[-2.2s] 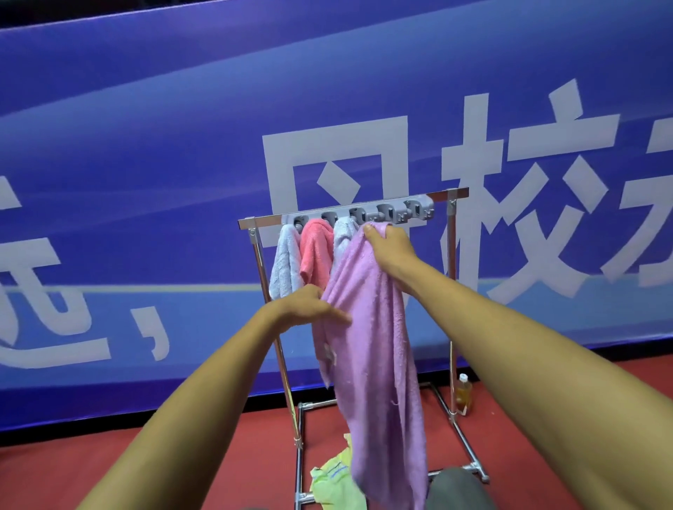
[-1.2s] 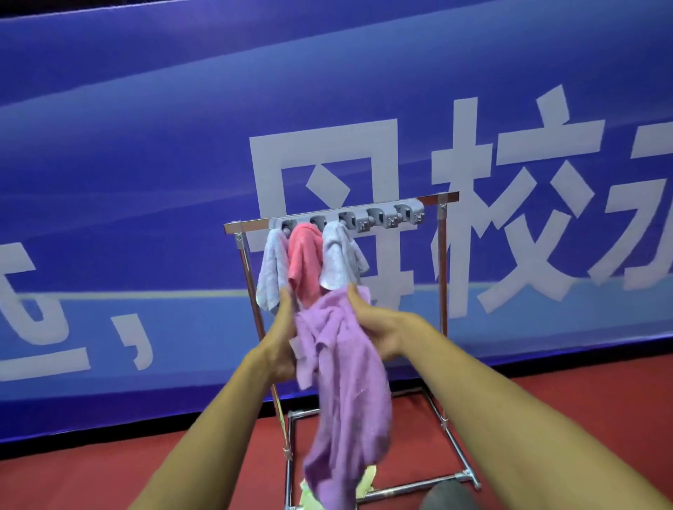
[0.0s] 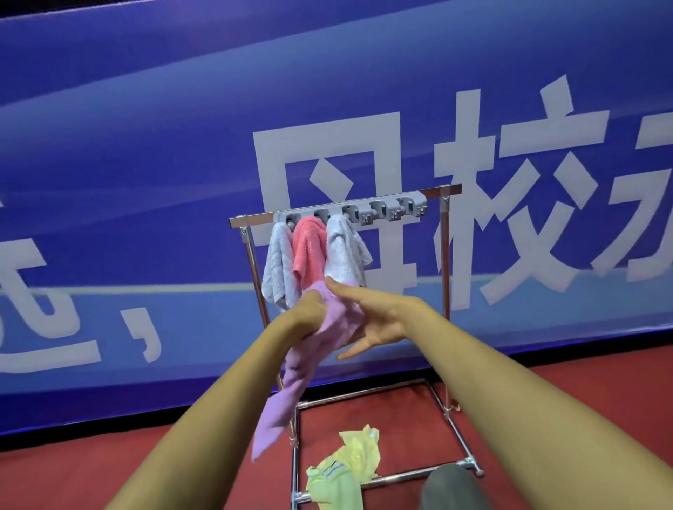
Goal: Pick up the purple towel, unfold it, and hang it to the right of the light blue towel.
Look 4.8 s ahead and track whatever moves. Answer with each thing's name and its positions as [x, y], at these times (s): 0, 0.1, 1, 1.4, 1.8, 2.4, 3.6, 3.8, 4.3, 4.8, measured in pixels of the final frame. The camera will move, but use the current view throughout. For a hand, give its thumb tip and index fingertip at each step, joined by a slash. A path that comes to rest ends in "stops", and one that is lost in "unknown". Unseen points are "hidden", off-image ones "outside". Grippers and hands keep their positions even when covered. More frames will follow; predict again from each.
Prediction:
purple towel: [313, 347] [314, 353] [333, 360] [345, 344] [365, 335] [353, 339] [364, 348] [360, 352] [350, 349] [341, 351]
left hand: [306, 288]/[309, 299] [336, 305]/[330, 306] [308, 296]/[309, 304] [307, 282]/[300, 296] [282, 274]/[270, 285] [276, 286]/[270, 277] [256, 296]/[260, 297] [250, 298]/[258, 298] [272, 290]/[278, 295] [285, 292]/[305, 313]
right hand: [323, 288]/[323, 320] [322, 298]/[323, 321] [363, 284]/[359, 283] [391, 254]/[388, 266] [409, 249]/[432, 255] [418, 278]/[413, 274] [446, 273]/[433, 268] [441, 273]/[431, 271] [405, 308]/[410, 307] [391, 284]/[407, 308]

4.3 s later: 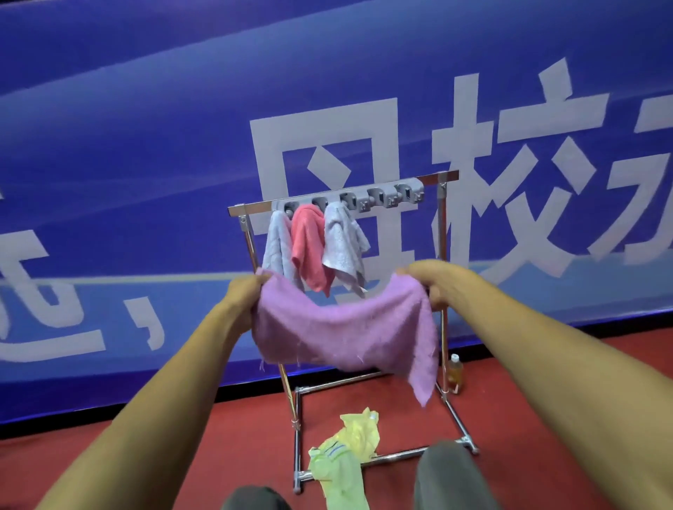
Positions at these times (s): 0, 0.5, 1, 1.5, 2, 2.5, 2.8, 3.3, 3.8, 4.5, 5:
purple towel: [347, 331] [339, 333] [341, 361] [354, 368] [358, 322] [358, 333] [356, 362] [367, 315] [352, 268] [366, 215] [368, 197]
left hand: [270, 276]/[277, 281] [284, 277]/[303, 297] [285, 288]/[294, 304] [284, 291]/[295, 295] [276, 270]/[281, 290] [271, 299]/[277, 309] [296, 333]/[302, 330] [301, 300]/[283, 304] [285, 237]/[290, 238] [312, 190]/[323, 197] [319, 179]/[326, 191]
right hand: [400, 291]/[405, 290] [387, 268]/[402, 291] [398, 290]/[400, 298] [412, 332]/[415, 323] [390, 277]/[400, 287] [390, 289]/[400, 300] [423, 326]/[423, 314] [422, 291]/[433, 280] [402, 241]/[404, 247] [388, 193]/[389, 184] [384, 176]/[386, 170]

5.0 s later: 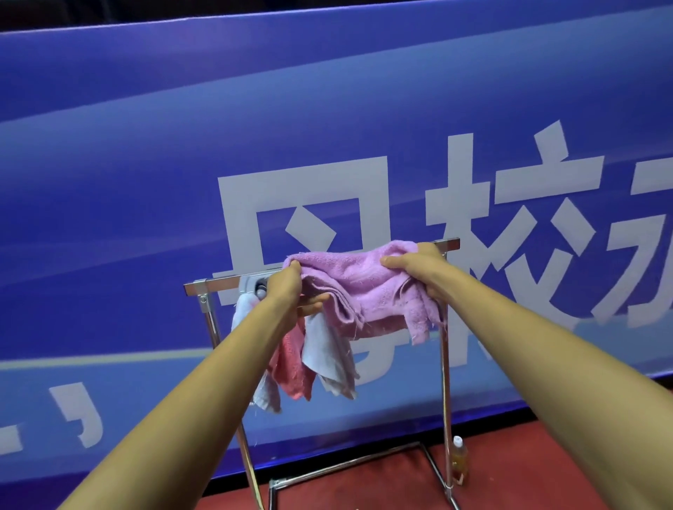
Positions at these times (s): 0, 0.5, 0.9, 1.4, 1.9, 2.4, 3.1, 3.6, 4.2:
purple towel: [361, 289] [358, 287] [351, 296] [363, 303] [365, 315] [368, 326] [358, 334] [365, 331] [365, 331]
left hand: [298, 265]/[308, 277] [298, 258]/[307, 272] [333, 266]/[309, 268] [326, 273]/[328, 271] [337, 286]/[336, 287] [342, 307]/[340, 308] [345, 347]/[348, 341] [341, 330]/[352, 314] [341, 450]/[347, 431]
right hand: [381, 263]/[383, 253] [390, 265]/[401, 248] [378, 263]/[396, 257] [385, 261]/[385, 255] [380, 283]/[366, 269] [367, 301]/[373, 302] [369, 314]/[378, 316] [380, 313]/[383, 298] [382, 452]/[377, 425]

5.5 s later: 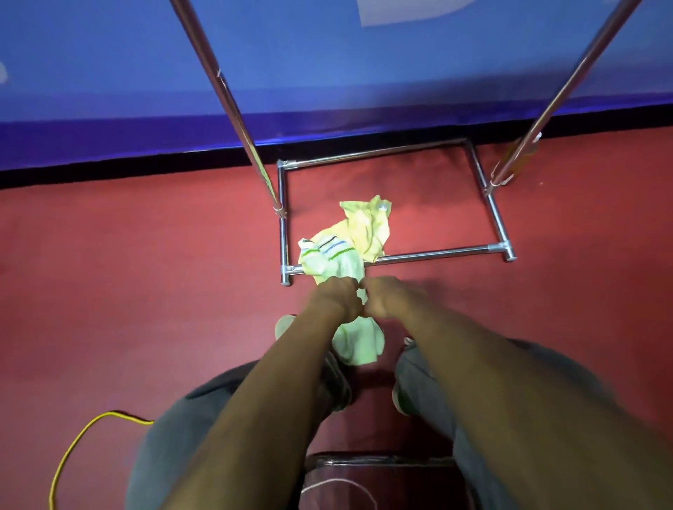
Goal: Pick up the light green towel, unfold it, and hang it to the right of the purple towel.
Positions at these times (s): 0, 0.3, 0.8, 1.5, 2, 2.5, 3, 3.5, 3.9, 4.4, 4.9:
light green striped towel: [345, 282] [345, 282] [345, 290] [343, 290] [341, 236] [395, 276] outside outside hidden hidden hidden
left hand: [359, 299]/[354, 284] [353, 310]/[353, 296] [342, 310]/[347, 295] [347, 272]/[340, 265] [354, 134]/[317, 105] unknown
right hand: [353, 313]/[357, 291] [360, 314]/[356, 302] [350, 315]/[343, 302] [336, 267]/[330, 264] [358, 166]/[341, 158] outside unknown

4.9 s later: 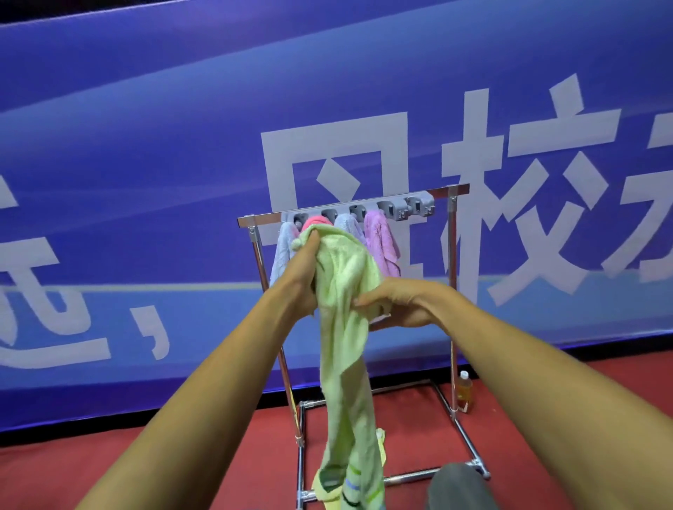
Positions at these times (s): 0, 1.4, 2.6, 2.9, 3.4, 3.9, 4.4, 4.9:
light green striped towel: [345, 358] [342, 356] [350, 352] [365, 349] [370, 362] [369, 354] [378, 363] [376, 352]
left hand: [318, 231]/[341, 247] [336, 321]/[335, 321] [313, 292]/[288, 302] [316, 280]/[306, 294] [303, 287]/[291, 288] [305, 292]/[292, 297] [284, 303]/[285, 308] [279, 300]/[281, 298]
right hand: [353, 310]/[345, 306] [349, 315]/[349, 321] [412, 289]/[406, 289] [418, 256]/[403, 287] [434, 262]/[429, 274] [439, 280]/[450, 272] [455, 285]/[451, 289] [462, 283]/[455, 288]

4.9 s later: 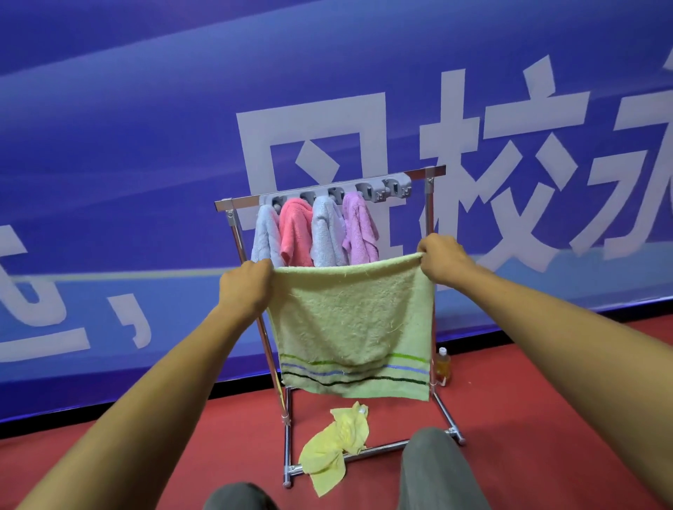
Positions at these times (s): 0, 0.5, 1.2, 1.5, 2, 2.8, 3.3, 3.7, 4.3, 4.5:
light green striped towel: [353, 328] [326, 327] [329, 389] [344, 359] [353, 370] [333, 348] [357, 358] [335, 341] [336, 339] [336, 323]
left hand: [257, 281]/[260, 279] [278, 262]/[295, 266] [295, 299]/[292, 321] [266, 304]/[284, 325] [276, 337]/[283, 330] [256, 300]/[264, 309] [273, 316]/[266, 325] [283, 319]/[290, 313] [255, 314]/[255, 316] [261, 295]/[249, 307]
right hand: [435, 261]/[428, 266] [395, 241]/[381, 285] [367, 277]/[364, 324] [376, 328]/[370, 340] [385, 332]/[380, 333] [388, 273]/[378, 299] [393, 307]/[403, 339] [408, 291]/[400, 288] [399, 302]/[392, 293] [404, 292]/[406, 291]

